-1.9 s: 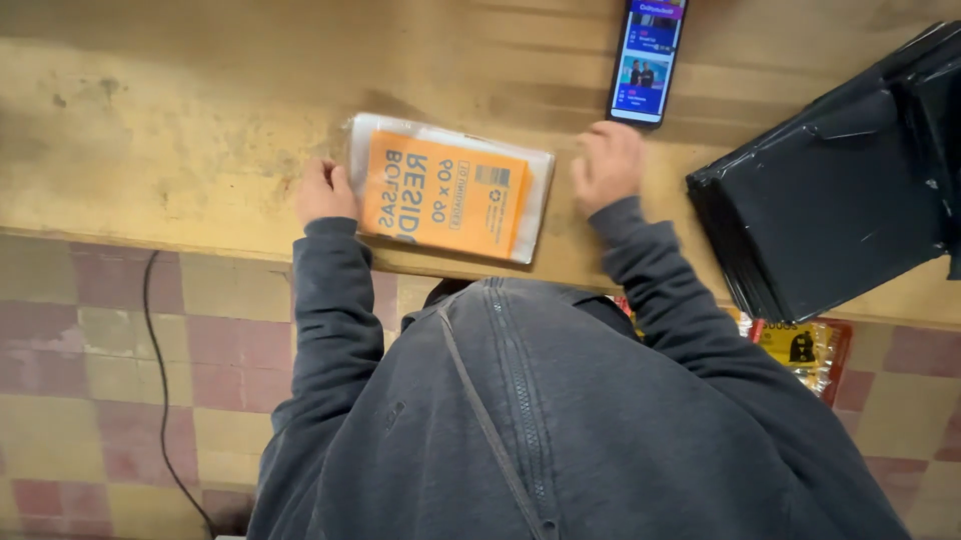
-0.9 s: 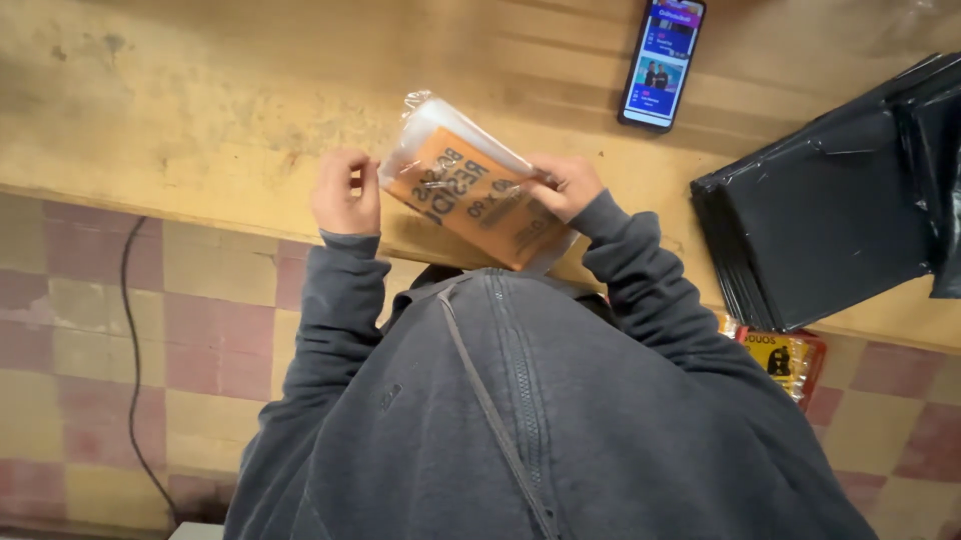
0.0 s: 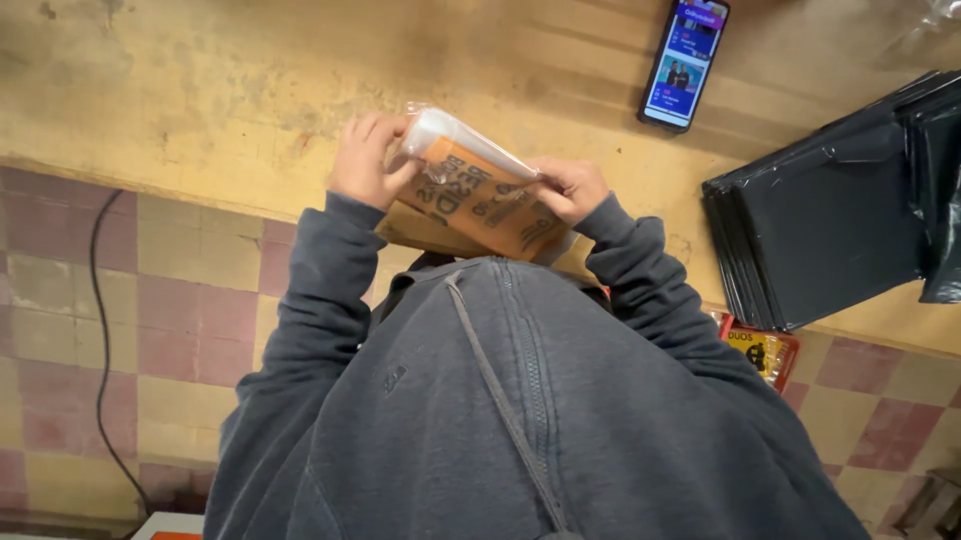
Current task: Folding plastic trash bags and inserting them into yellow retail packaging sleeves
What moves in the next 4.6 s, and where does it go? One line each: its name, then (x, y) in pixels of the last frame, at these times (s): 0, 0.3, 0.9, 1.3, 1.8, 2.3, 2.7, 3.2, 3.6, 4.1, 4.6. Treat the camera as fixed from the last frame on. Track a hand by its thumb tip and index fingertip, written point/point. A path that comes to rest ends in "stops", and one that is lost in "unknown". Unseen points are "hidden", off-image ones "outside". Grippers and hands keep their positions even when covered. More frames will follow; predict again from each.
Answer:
stack of yellow printed packaging sleeves: (480, 192) (491, 191) (487, 198) (490, 209) (468, 184) (359, 153) (431, 121) stops
clear plastic wrapper: (483, 187) (496, 191) (493, 198) (496, 208) (479, 186) (561, 178) (682, 205) (949, 277) outside outside (699, 237)
crumpled translucent plastic bag: hidden hidden hidden hidden hidden hidden outside outside outside outside (635, 134)
left hand: (423, 162)/(410, 129) (418, 159)/(410, 147) (414, 171)/(404, 152) (431, 181)/(423, 160) (386, 142)/(368, 129) (273, 134)/(241, 117) (596, 222)/(586, 93) outside outside outside (610, 148)/(599, 140)
right hand: (522, 187)/(514, 171) (591, 150)/(589, 122) (617, 142)/(616, 123) (558, 191)/(571, 163) (575, 174)/(585, 175) (649, 152)/(648, 151) (787, 199)/(759, 200) outside outside outside (728, 225)/(713, 214)

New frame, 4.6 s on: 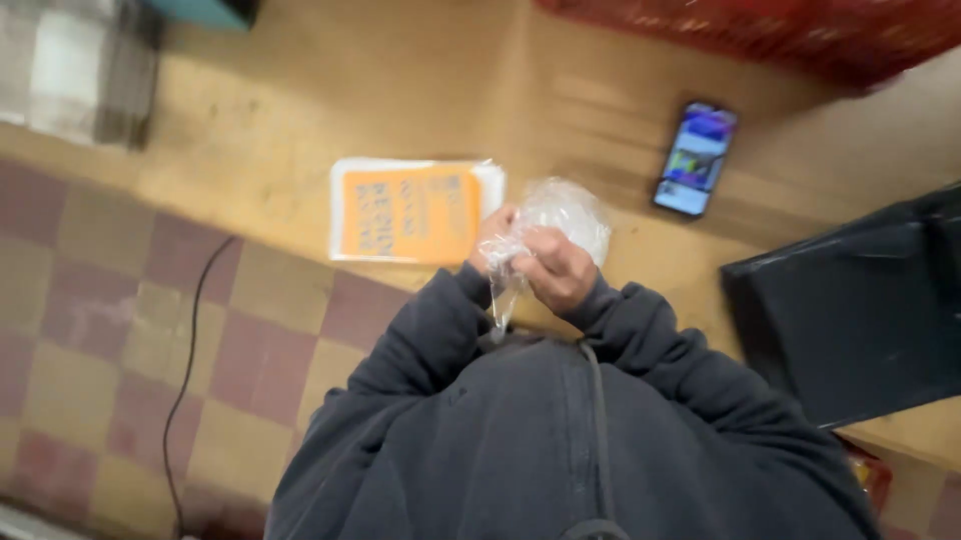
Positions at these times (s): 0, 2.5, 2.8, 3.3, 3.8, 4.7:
stack of yellow printed packaging sleeves: (413, 212) (375, 206) (401, 208) (389, 214) (377, 222) (384, 219)
left hand: (529, 225)/(522, 220) (340, 254)/(307, 246) (316, 217)/(298, 223) (302, 217)/(289, 213) (298, 219)/(292, 211) (350, 242)/(335, 234)
right hand: (525, 259)/(525, 253) (762, 109)/(773, 78) (484, 251)/(498, 212) (444, 236)/(463, 231) (416, 268)/(424, 263) (364, 290)/(378, 277)

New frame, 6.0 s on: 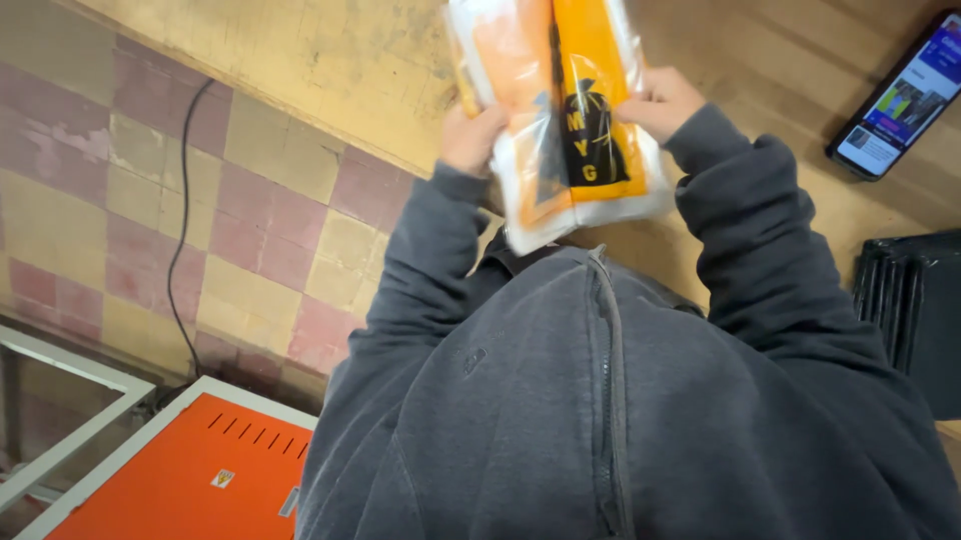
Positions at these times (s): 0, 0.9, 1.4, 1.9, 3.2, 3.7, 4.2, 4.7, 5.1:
stack of yellow printed packaging sleeves: (559, 105) (579, 82) (587, 91) (591, 96) (588, 93) (586, 94) (587, 86) (585, 87) (594, 92)
left hand: (512, 111)/(510, 95) (492, 91)/(489, 96) (522, 100)/(510, 89) (484, 112)/(478, 94) (498, 109)/(492, 87) (499, 109)/(490, 92) (495, 100)/(489, 100) (499, 106)/(500, 93) (486, 109)/(486, 92)
right hand: (617, 112)/(645, 117) (483, 148)/(529, 80) (548, 112)/(558, 112) (735, 84)/(730, 62) (562, 117)/(573, 119) (554, 137)/(573, 96) (494, 125)/(516, 124) (543, 99)/(540, 102) (760, 100)/(756, 89)

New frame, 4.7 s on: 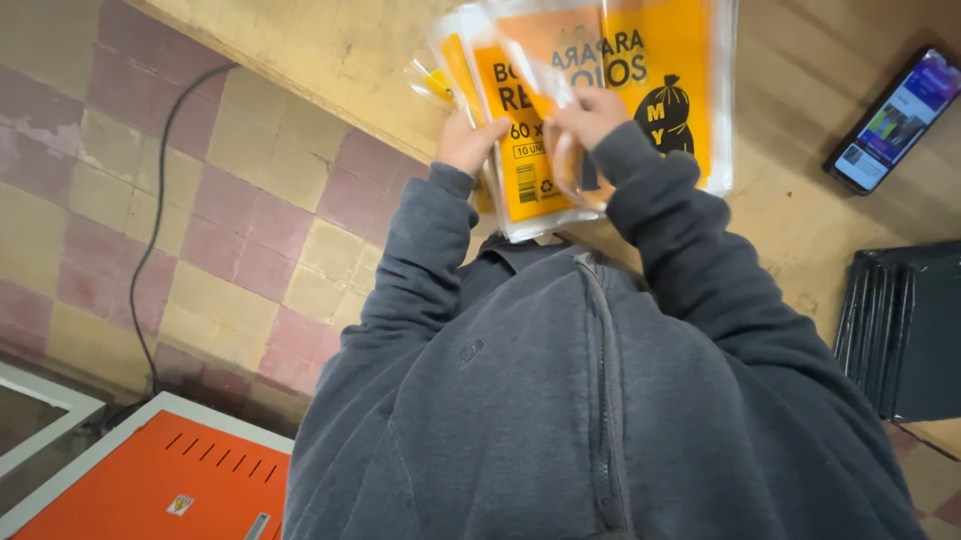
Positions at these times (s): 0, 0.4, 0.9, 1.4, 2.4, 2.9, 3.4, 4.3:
stack of yellow printed packaging sleeves: (593, 108) (598, 114) (524, 106) (493, 102) outside outside stops
left hand: (509, 121)/(510, 110) (496, 123)/(496, 108) (495, 123)/(459, 122) (455, 149)/(434, 137) outside (702, 196)/(707, 184) (691, 210)/(692, 198) (704, 251)/(711, 240)
right hand: (553, 117)/(548, 120) (748, 130)/(744, 120) (622, 119)/(659, 93) (574, 97)/(617, 66) (827, 252)/(851, 224) (891, 206)/(910, 163) (859, 224)/(885, 189) (899, 339)/(921, 335)

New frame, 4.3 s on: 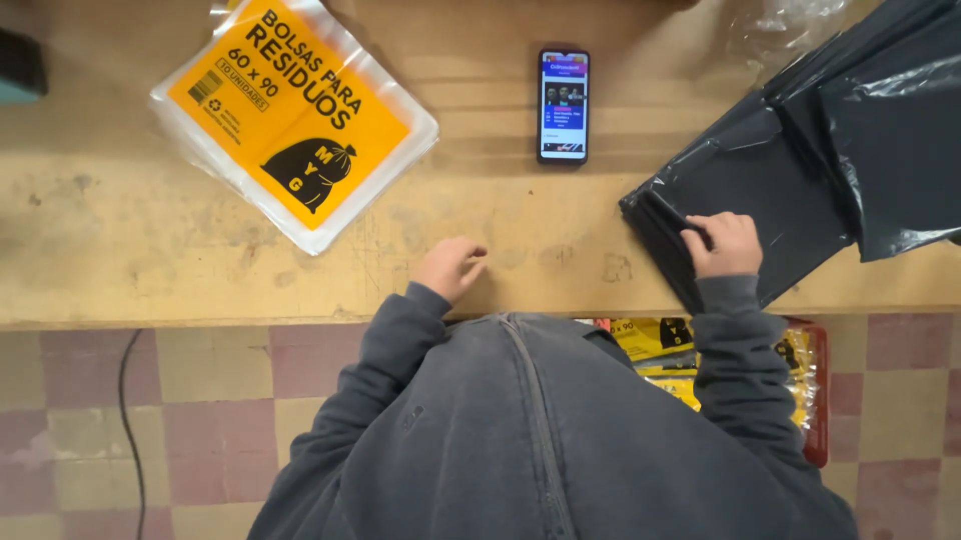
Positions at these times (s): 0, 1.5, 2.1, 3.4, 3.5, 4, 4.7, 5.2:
folded black trash bags: (743, 202) (486, 234) (480, 239) (481, 236) (473, 238) (424, 251) (416, 247) (438, 283)
yellow printed packaging sleeve: hidden hidden hidden (238, 143) (251, 147) (264, 149) (276, 159) (369, 227)
left hand: (483, 266)/(483, 254) (438, 216)/(413, 213) (446, 189)/(442, 193) (349, 188)/(355, 189) (363, 193)/(364, 193) (391, 199)/(368, 178) (365, 197)/(366, 195) (389, 331)/(391, 325)
right hand: (681, 229)/(689, 217) (498, 198)/(508, 194) (501, 205)/(498, 196) (522, 223)/(523, 219) (516, 222)/(515, 219) (455, 232)/(449, 217) (425, 148)/(429, 148) (503, 273)/(515, 275)

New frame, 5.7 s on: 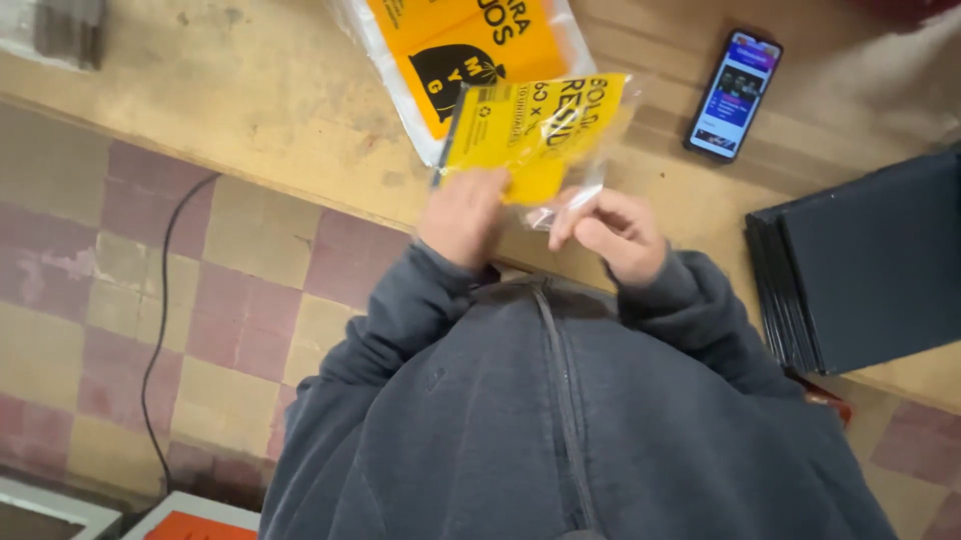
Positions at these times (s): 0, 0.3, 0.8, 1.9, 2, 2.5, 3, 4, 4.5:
folded black trash bags: (510, 172) (313, 43) (240, 89) stops
yellow printed packaging sleeve: (533, 147) (297, 33) (260, 79) stops
folded black trash bags: (874, 267) (874, 267) (887, 253) (608, 216) (609, 210) (591, 182) (568, 176) (519, 219) (482, 225)
yellow printed packaging sleeve: hidden hidden (471, 69) (485, 36) (469, 35) (469, 48) (472, 32) (495, 96) (513, 153)
left hand: (502, 194)/(506, 169) (247, 47)/(234, 23) (376, 139)/(359, 126) (502, 76)/(497, 88) (505, 113)/(500, 112) (506, 108)/(501, 112) (510, 96)/(503, 88) (457, 220)/(460, 208) (516, 245)/(482, 178)
right hand: (570, 227)/(558, 237) (799, 285)/(835, 258) (821, 279)/(811, 262) (654, 218)/(659, 191) (665, 208)/(664, 185) (643, 194)/(645, 178) (618, 187)/(622, 169) (588, 181)/(594, 178) (574, 194)/(572, 212)

